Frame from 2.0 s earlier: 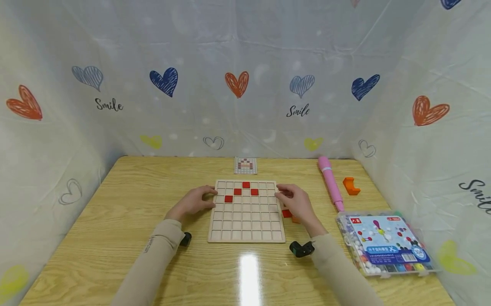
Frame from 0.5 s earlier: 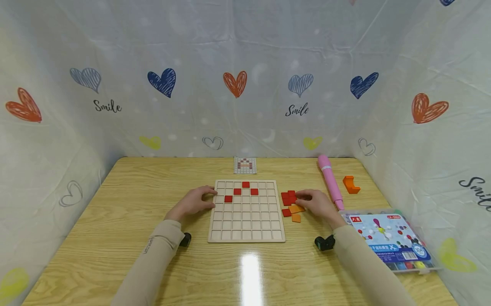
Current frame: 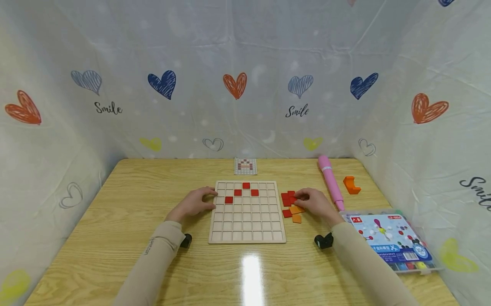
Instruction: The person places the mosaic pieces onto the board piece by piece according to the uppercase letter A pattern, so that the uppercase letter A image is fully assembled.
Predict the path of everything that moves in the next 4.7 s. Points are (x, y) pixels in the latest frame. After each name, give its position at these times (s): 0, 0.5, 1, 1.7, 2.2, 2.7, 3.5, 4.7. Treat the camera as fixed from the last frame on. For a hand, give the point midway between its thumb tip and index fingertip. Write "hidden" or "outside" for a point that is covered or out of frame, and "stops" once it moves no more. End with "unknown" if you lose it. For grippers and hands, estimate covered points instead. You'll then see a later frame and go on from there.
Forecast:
red square tile: (293, 200) (299, 198) (307, 193) (306, 188) (282, 187) (265, 193) (238, 206) (228, 207)
right hand: (293, 200) (298, 198) (306, 194) (304, 189) (282, 186) (264, 192) (235, 206) (227, 208)

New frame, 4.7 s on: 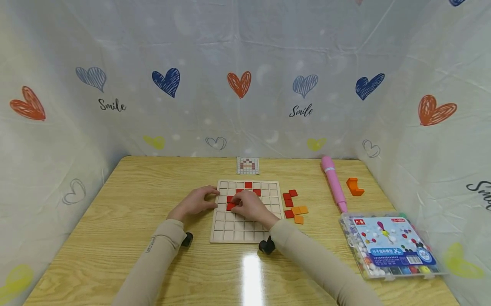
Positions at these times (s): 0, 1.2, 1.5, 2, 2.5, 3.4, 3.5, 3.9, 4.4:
right hand: (229, 207) (233, 206) (248, 204) (287, 191) (301, 187) (293, 189) (293, 189) (292, 192) (297, 191)

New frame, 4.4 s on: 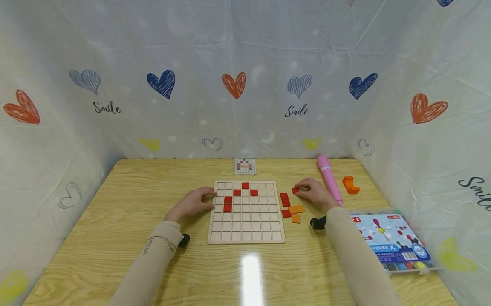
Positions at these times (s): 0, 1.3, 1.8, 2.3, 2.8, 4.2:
red square tile: (295, 190) (292, 184) (271, 201) (245, 216) (229, 216) (226, 216)
right hand: (294, 191) (291, 185) (269, 201) (243, 216) (227, 216) (226, 217)

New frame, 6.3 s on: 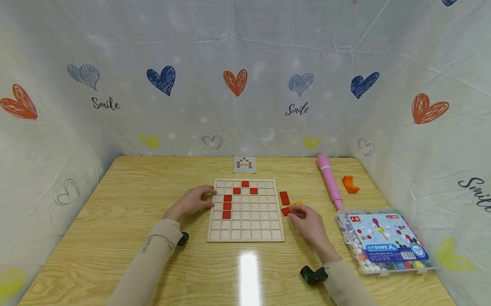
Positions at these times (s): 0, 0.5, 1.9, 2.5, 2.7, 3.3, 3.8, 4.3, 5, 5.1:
red square tile: (285, 212) (286, 211) (297, 226) (292, 213) (286, 206) (265, 198) stops
right hand: (288, 212) (285, 211) (293, 228) (289, 215) (284, 207) (265, 198) (261, 197) (262, 198) (264, 194) (269, 190)

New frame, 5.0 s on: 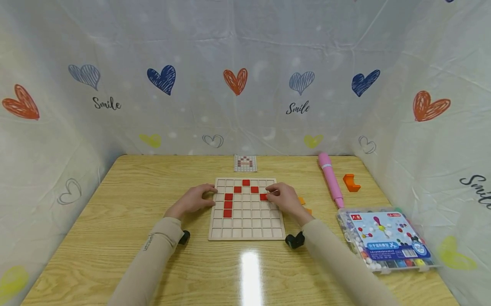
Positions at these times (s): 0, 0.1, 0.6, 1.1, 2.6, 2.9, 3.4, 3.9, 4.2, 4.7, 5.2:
right hand: (265, 193) (270, 189) (298, 197) (288, 205) (285, 201) (287, 206) (289, 207) (286, 207) (285, 207) (281, 204) (275, 206)

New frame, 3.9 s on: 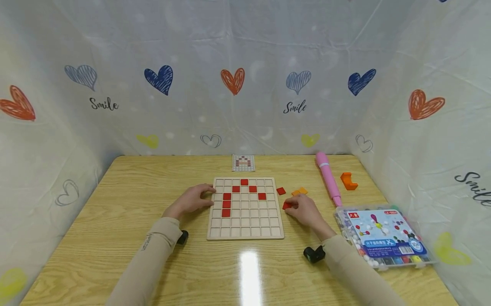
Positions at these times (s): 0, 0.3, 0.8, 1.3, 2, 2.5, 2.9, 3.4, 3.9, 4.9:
red square tile: (286, 205) (286, 204) (282, 202) (276, 203) (271, 205) (268, 204) (266, 204) stops
right hand: (284, 206) (283, 206) (279, 203) (273, 205) (269, 207) (266, 205) (264, 204) (263, 204) (261, 204) (271, 198)

